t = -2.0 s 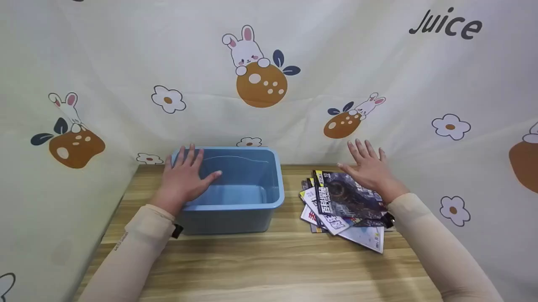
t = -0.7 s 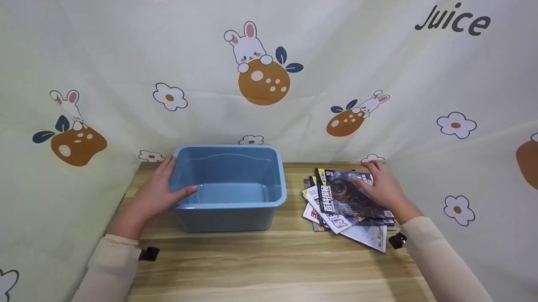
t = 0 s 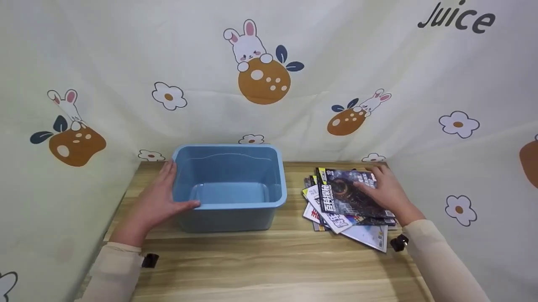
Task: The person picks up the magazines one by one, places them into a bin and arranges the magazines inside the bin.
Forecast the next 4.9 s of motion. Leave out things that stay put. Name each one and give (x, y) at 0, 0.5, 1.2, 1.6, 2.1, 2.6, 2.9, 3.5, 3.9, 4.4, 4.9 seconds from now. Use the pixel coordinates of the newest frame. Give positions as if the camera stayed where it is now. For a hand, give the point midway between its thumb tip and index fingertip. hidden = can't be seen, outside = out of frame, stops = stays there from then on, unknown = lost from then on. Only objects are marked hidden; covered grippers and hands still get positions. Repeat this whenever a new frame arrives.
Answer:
dark magazine with orange ring cover: (354, 194) (354, 193) (355, 193) (355, 191) (358, 181) (354, 169) (350, 165) (324, 160) (303, 160) (279, 164) (259, 166)
right hand: (356, 177) (370, 184) (370, 191) (373, 187) (379, 180) (377, 166) (373, 163) (348, 157) (329, 156) (304, 157) (282, 157)

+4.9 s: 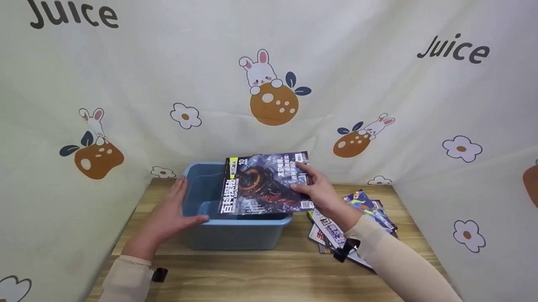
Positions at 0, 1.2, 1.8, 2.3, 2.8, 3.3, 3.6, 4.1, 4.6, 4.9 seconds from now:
dark magazine with orange ring cover: (266, 184) (237, 191) (235, 194) (235, 195) (237, 196) (239, 209) stops
right hand: (289, 176) (255, 181) (253, 186) (253, 187) (255, 180) (266, 177) (294, 183) (327, 202) (350, 205) (361, 206)

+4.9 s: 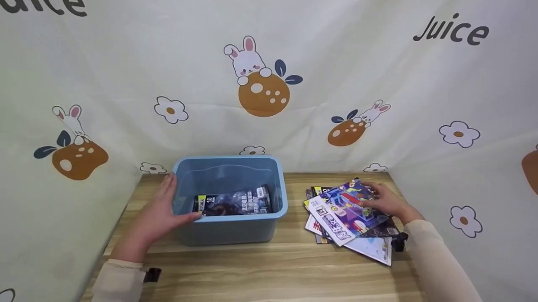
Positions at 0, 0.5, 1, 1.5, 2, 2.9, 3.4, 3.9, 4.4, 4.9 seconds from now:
colorful purple cartoon magazine: (348, 212) (350, 212) (349, 212) (349, 212) (347, 209) (337, 188) (334, 182) (328, 177) (312, 175) (294, 177)
right hand: (357, 195) (360, 198) (357, 197) (358, 195) (360, 195) (360, 179) (361, 172) (356, 166) (345, 163) (332, 162)

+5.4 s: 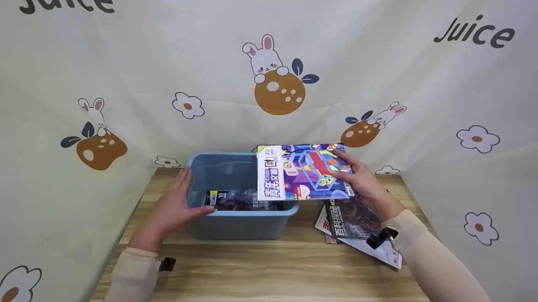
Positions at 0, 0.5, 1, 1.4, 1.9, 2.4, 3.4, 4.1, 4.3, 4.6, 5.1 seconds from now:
colorful purple cartoon magazine: (303, 172) (292, 173) (275, 173) (260, 178) (248, 179) (240, 183) (238, 186) (244, 200) stops
right hand: (329, 162) (317, 162) (300, 161) (284, 165) (270, 167) (260, 169) (255, 173) (295, 171) (320, 180) (349, 194) (382, 209)

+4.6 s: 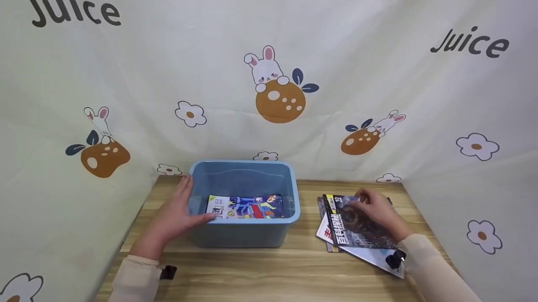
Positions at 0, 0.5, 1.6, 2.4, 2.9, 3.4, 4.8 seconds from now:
dark magazine with orange ring cover: (362, 221) (362, 221) (370, 218) (371, 214) (370, 210) (366, 200) (327, 184)
right hand: (350, 202) (383, 217) (382, 214) (383, 208) (385, 202) (382, 196) (349, 177)

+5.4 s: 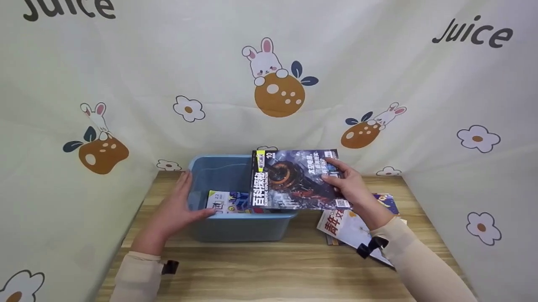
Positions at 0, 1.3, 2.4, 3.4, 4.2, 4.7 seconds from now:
dark magazine with orange ring cover: (298, 180) (259, 182) (241, 184) (245, 196) stops
right hand: (321, 169) (281, 168) (261, 170) (267, 165) (316, 184) (348, 197)

